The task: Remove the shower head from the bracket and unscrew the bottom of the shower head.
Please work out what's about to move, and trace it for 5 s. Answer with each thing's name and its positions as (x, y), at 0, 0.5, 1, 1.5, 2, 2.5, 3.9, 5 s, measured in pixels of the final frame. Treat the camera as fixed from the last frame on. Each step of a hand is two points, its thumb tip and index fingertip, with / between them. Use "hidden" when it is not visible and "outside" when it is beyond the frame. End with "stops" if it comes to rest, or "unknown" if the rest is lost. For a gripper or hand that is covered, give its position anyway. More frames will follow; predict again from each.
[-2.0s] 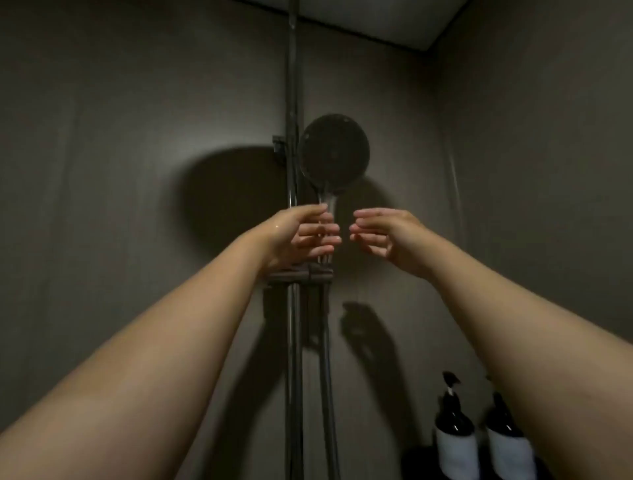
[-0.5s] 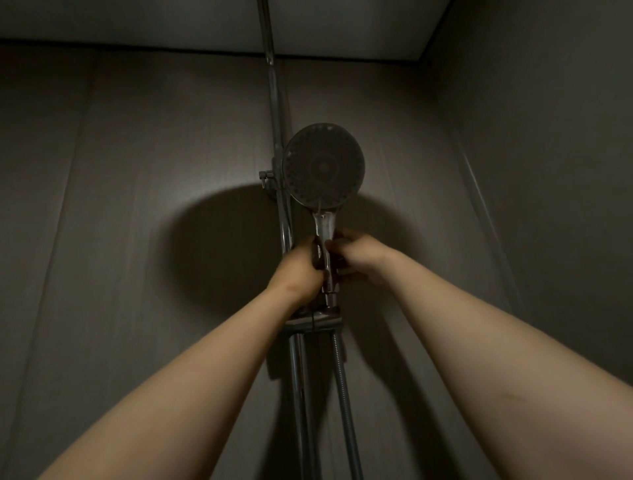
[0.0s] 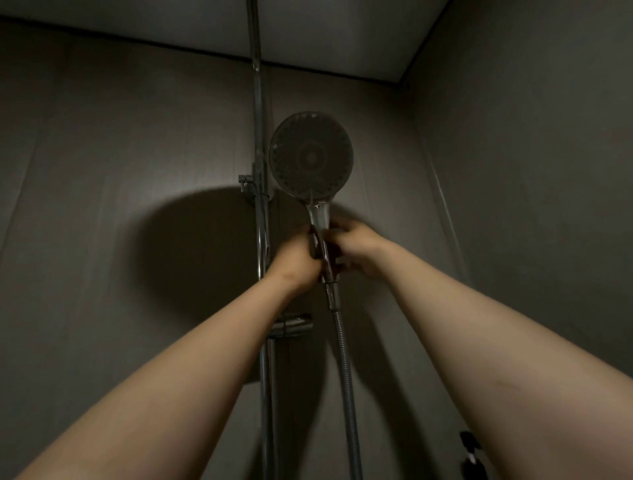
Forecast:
round chrome shower head: (314, 180) (338, 233) (396, 383) hidden hidden hidden hidden hidden
metal shower hose: (347, 396) outside outside hidden hidden hidden hidden hidden
left hand: (338, 240)/(336, 242) (353, 323)/(345, 287) outside/(396, 429) unknown
right hand: (320, 236)/(314, 231) (348, 288)/(341, 291) (410, 457)/(403, 453) unknown

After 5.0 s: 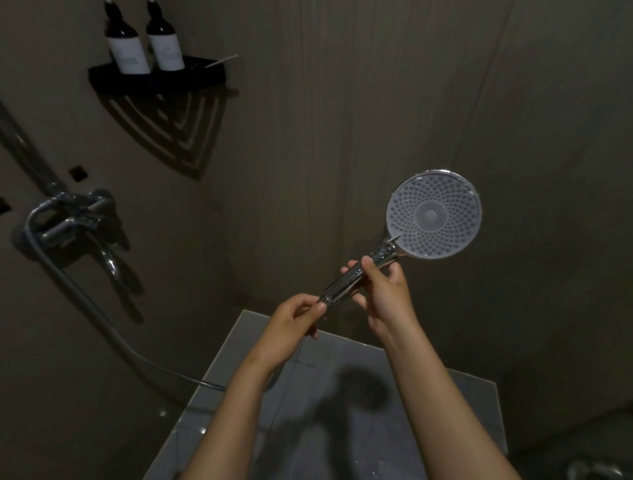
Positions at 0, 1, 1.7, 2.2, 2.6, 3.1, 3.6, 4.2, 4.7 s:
round chrome shower head: (413, 232) (416, 234) (419, 239) (421, 241) (422, 242) (424, 238) (425, 239) (418, 235) (419, 237)
left hand: (323, 306)/(327, 307) (312, 294)/(320, 310) (309, 292)/(314, 309) (322, 310)/(318, 299) (318, 300)/(321, 307) (324, 304)/(321, 292) (321, 299)/(322, 305) (326, 299)/(323, 299) (318, 294)/(320, 312)

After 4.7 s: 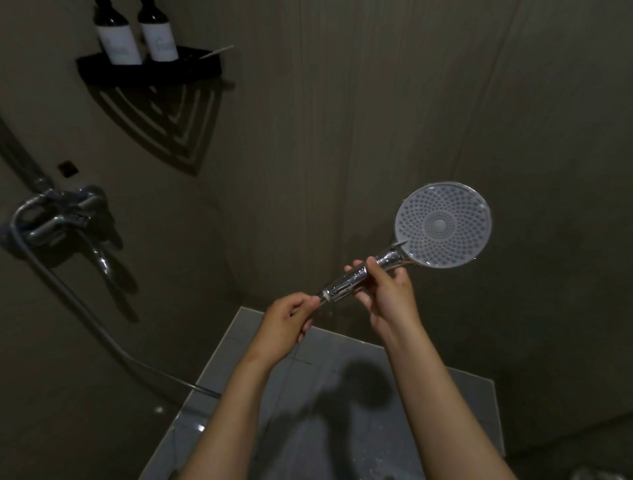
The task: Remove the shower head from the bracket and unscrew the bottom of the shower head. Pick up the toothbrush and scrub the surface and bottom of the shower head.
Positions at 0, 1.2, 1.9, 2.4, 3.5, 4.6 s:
round chrome shower head: (421, 239) (416, 235) (463, 231) (470, 223) (462, 218) (386, 191)
metal shower hose: (188, 385) (185, 383) (176, 384) (168, 379) (169, 384) (196, 385)
left hand: (316, 297)/(318, 316) (315, 294)/(317, 314) (266, 291)/(279, 314) (264, 284)/(275, 303) (274, 278)/(287, 290) (336, 276)/(320, 269)
right hand: (365, 259)/(372, 254) (361, 257)/(368, 254) (398, 245)/(404, 241) (405, 244)/(414, 240) (397, 243)/(407, 242) (353, 236)/(352, 232)

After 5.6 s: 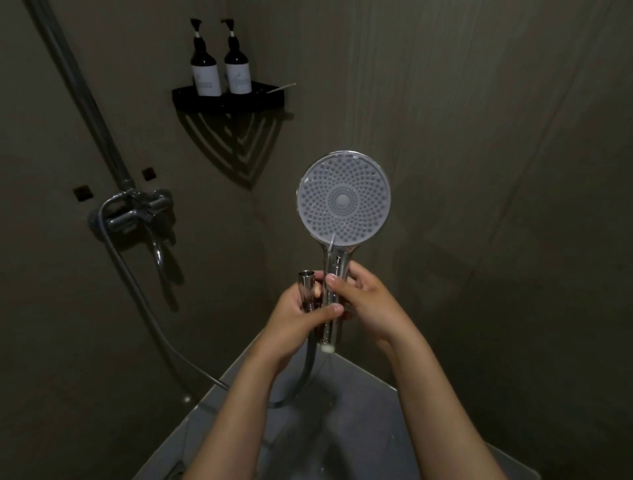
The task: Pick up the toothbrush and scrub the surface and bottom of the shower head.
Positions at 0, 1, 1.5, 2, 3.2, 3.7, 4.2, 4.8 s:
round chrome shower head: (340, 222) (273, 111) (232, 51) (232, 51) (260, 79) (296, 213) (299, 257) (332, 258)
metal shower hose: (208, 376) (194, 310) (247, 193) (236, 153) (258, 207) (192, 352) (189, 351) (188, 347)
white toothbrush: (281, 88) (281, 88) (281, 88) (268, 85) (319, 114) (373, 244) (390, 263) (363, 258)
left hand: (338, 311)/(336, 290) (298, 191)/(296, 178) (257, 115)/(249, 106) (252, 105)/(242, 96) (282, 144)/(271, 132) (318, 281)/(303, 268) (305, 327)/(288, 309) (322, 319)/(304, 307)
right hand: (327, 276)/(319, 269) (294, 177)/(290, 164) (270, 92)/(267, 83) (277, 82)/(278, 73) (336, 116)/(332, 115) (392, 251)/(384, 248) (404, 286)/(400, 276) (375, 268)/(375, 272)

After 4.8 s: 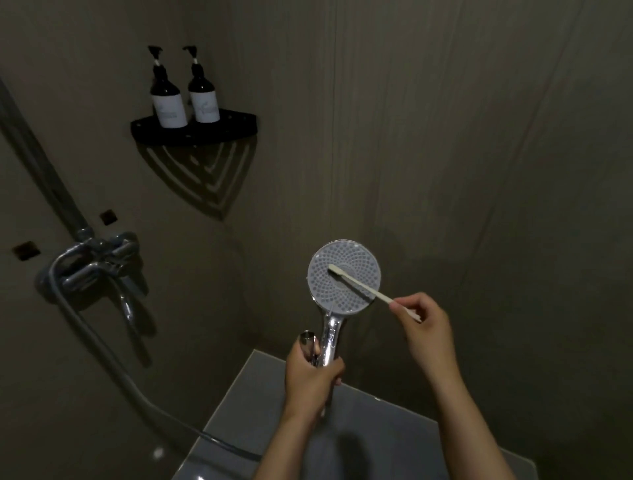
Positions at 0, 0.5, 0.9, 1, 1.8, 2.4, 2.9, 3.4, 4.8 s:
round chrome shower head: (340, 296) (337, 297) (346, 300) (345, 299) (354, 310) (354, 318) (350, 316) (356, 313) (345, 313)
metal shower hose: (193, 431) (182, 443) (199, 433) (199, 439) (196, 450) (185, 461) (191, 455) (194, 447) (185, 455)
white toothbrush: (375, 293) (386, 276) (419, 270) (422, 269) (432, 284) (401, 297) (401, 296) (410, 290) (413, 304)
left hand: (340, 365)/(320, 356) (336, 368)/(315, 359) (344, 371)/(323, 360) (344, 371)/(324, 359) (351, 386)/(328, 374) (350, 393)/(328, 384) (351, 390)/(325, 380) (353, 386)/(330, 378) (347, 386)/(324, 377)
right hand: (391, 304)/(392, 307) (407, 288)/(407, 293) (437, 285)/(436, 288) (440, 283)/(438, 288) (450, 300)/(448, 304) (424, 308)/(426, 315) (424, 307)/(427, 315) (435, 301)/(435, 307) (433, 318)/(435, 322)

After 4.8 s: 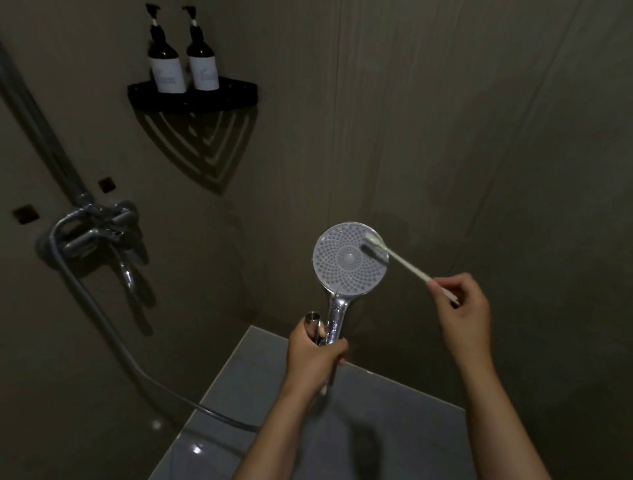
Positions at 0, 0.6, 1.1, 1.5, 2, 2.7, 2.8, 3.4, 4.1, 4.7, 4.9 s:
round chrome shower head: (345, 278) (348, 277) (343, 278) (344, 279) (342, 279) (338, 277) (342, 276) (340, 275) (335, 275) (338, 273) (331, 272)
white toothbrush: (411, 268) (417, 269) (396, 279) (417, 277) (396, 284) (418, 282) (399, 284) (428, 290) (397, 292) (392, 284) (386, 292)
left hand: (345, 346)/(324, 337) (344, 345)/(321, 338) (340, 343)/(321, 335) (340, 343)/(321, 336) (344, 344)/(324, 338) (344, 342)/(323, 335) (347, 342)/(326, 335) (344, 339)/(326, 334) (341, 338)/(323, 332) (343, 337)/(325, 332) (339, 335)/(320, 330)
right hand: (429, 282)/(431, 286) (440, 283)/(441, 288) (415, 291)/(419, 299) (438, 289)/(442, 298) (416, 295)/(421, 305) (437, 295)/(440, 302) (420, 296)/(424, 304) (448, 301)/(455, 312) (417, 303)/(427, 316) (411, 296)/(421, 308) (405, 303)/(417, 316)

